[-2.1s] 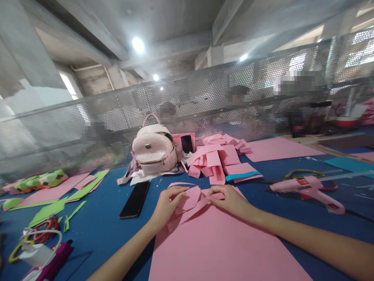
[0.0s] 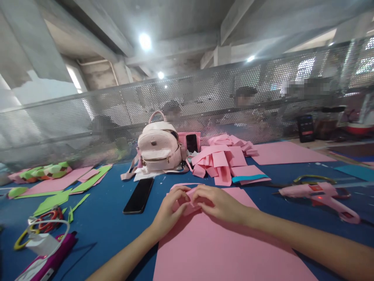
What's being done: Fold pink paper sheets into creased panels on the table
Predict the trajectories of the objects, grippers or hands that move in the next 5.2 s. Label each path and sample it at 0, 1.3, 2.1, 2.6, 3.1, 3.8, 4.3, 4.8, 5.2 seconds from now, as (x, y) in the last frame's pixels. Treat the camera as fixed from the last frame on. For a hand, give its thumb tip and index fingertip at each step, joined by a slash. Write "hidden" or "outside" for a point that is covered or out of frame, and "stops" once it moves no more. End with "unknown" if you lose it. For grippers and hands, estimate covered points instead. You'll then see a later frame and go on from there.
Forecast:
small pink paper handbag: (191, 203) (194, 203) (200, 206) (208, 214) (204, 211) (204, 211) (197, 206) (189, 187) (189, 187)
pink paper strip: (192, 202) (193, 199) (192, 190) (193, 185) (192, 178) (203, 195) (197, 188) (225, 223) (215, 207)
left hand: (189, 202)/(189, 203) (183, 195)/(183, 200) (176, 195)/(179, 199) (173, 192)/(174, 199) (176, 188)/(175, 194) (190, 201)/(191, 208) (184, 195)/(187, 198) (210, 230)/(218, 235) (203, 200)/(201, 203)
right hand: (202, 204)/(195, 207) (202, 207)/(193, 194) (206, 185)/(200, 186) (208, 183)/(201, 183) (207, 184)/(205, 184) (207, 182)/(211, 184) (205, 185)/(210, 187) (230, 224)/(222, 221) (215, 207)/(222, 211)

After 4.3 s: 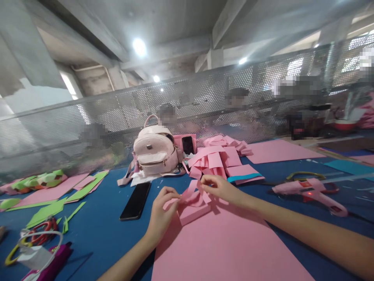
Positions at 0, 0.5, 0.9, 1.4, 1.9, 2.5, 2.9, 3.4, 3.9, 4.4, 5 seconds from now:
small pink paper handbag: (193, 208) (186, 189) stops
pink paper strip: (192, 190) (220, 224) (210, 208) (206, 208) (222, 221) (216, 214) (214, 215) (215, 217) (210, 206) (214, 210) (213, 212)
left hand: (179, 198)/(183, 200) (205, 231)/(213, 236) (198, 202)/(197, 205) (206, 220)/(212, 217) (204, 223)/(216, 222) (199, 217)/(208, 211) (200, 212)/(206, 216) (196, 222)/(208, 216) (205, 209)/(207, 214) (204, 208)/(204, 200) (203, 213)/(214, 214)
right hand: (200, 187)/(204, 189) (225, 224)/(217, 222) (210, 208)/(217, 212) (216, 218)/(213, 206) (220, 218)/(218, 213) (230, 218)/(216, 210) (229, 216)/(214, 209) (230, 219)/(213, 211) (220, 212)/(214, 207) (220, 205)/(218, 205) (218, 204)/(219, 205)

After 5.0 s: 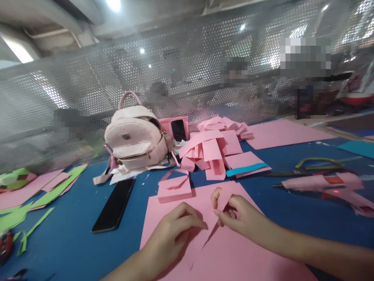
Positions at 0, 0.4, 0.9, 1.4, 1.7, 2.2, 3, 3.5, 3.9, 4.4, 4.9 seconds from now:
pink paper strip: (209, 224) (210, 228) (205, 229) (210, 217) (208, 221) (209, 237) (206, 237) (207, 234) (204, 226) stops
left hand: (196, 226)/(210, 229) (195, 235)/(210, 247) (196, 233)/(211, 234) (195, 223)/(186, 240) (193, 221)/(184, 236) (198, 232)/(189, 245) (209, 233)/(205, 248) (203, 232)/(207, 237) (208, 231)/(202, 206) (208, 223)/(204, 226) (209, 224)/(203, 225)
right hand: (216, 210)/(217, 213) (214, 211)/(216, 214) (216, 206)/(220, 214) (217, 215)/(215, 219) (216, 221)/(211, 225) (212, 229)/(222, 234) (208, 233)/(216, 239) (207, 237)/(215, 238) (210, 227)/(219, 232) (210, 230)/(207, 218) (213, 230)/(209, 228)

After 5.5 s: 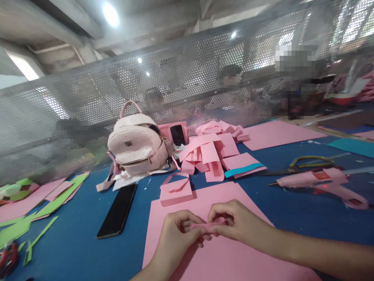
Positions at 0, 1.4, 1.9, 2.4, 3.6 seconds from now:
pink paper strip: (208, 226) (207, 226) (208, 227) (218, 243) (214, 237)
left hand: (211, 226)/(206, 229) (206, 219)/(199, 232) (208, 221)/(202, 232) (213, 261)/(217, 251) (209, 243)/(215, 246)
right hand: (208, 229)/(213, 232) (208, 221)/(217, 226) (208, 225)/(214, 227) (217, 228)/(225, 237) (216, 226)/(224, 231)

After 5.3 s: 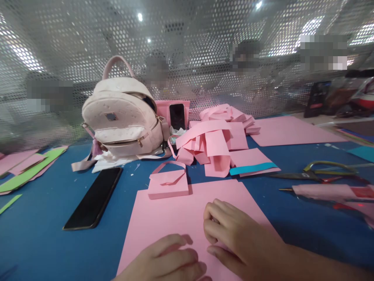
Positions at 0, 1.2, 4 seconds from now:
pink paper strip: (209, 261) (218, 249) (210, 263)
right hand: (209, 248)/(215, 250) (216, 241)/(217, 229) (233, 270)/outside

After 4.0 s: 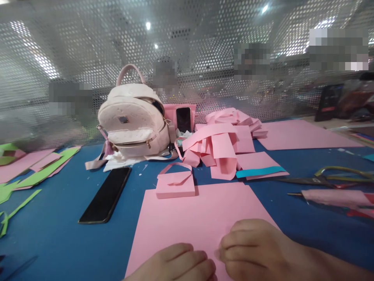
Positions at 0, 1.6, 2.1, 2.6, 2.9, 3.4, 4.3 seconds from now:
pink paper strip: (217, 261) (226, 253) (228, 262) (225, 268) (222, 258) (217, 250) (221, 244)
left hand: (215, 277)/(217, 269) outside/(223, 276) outside/(225, 280) outside outside (207, 273)/(212, 266) (209, 267)/(212, 263)
right hand: (241, 269)/outside (248, 255)/(241, 255) unknown

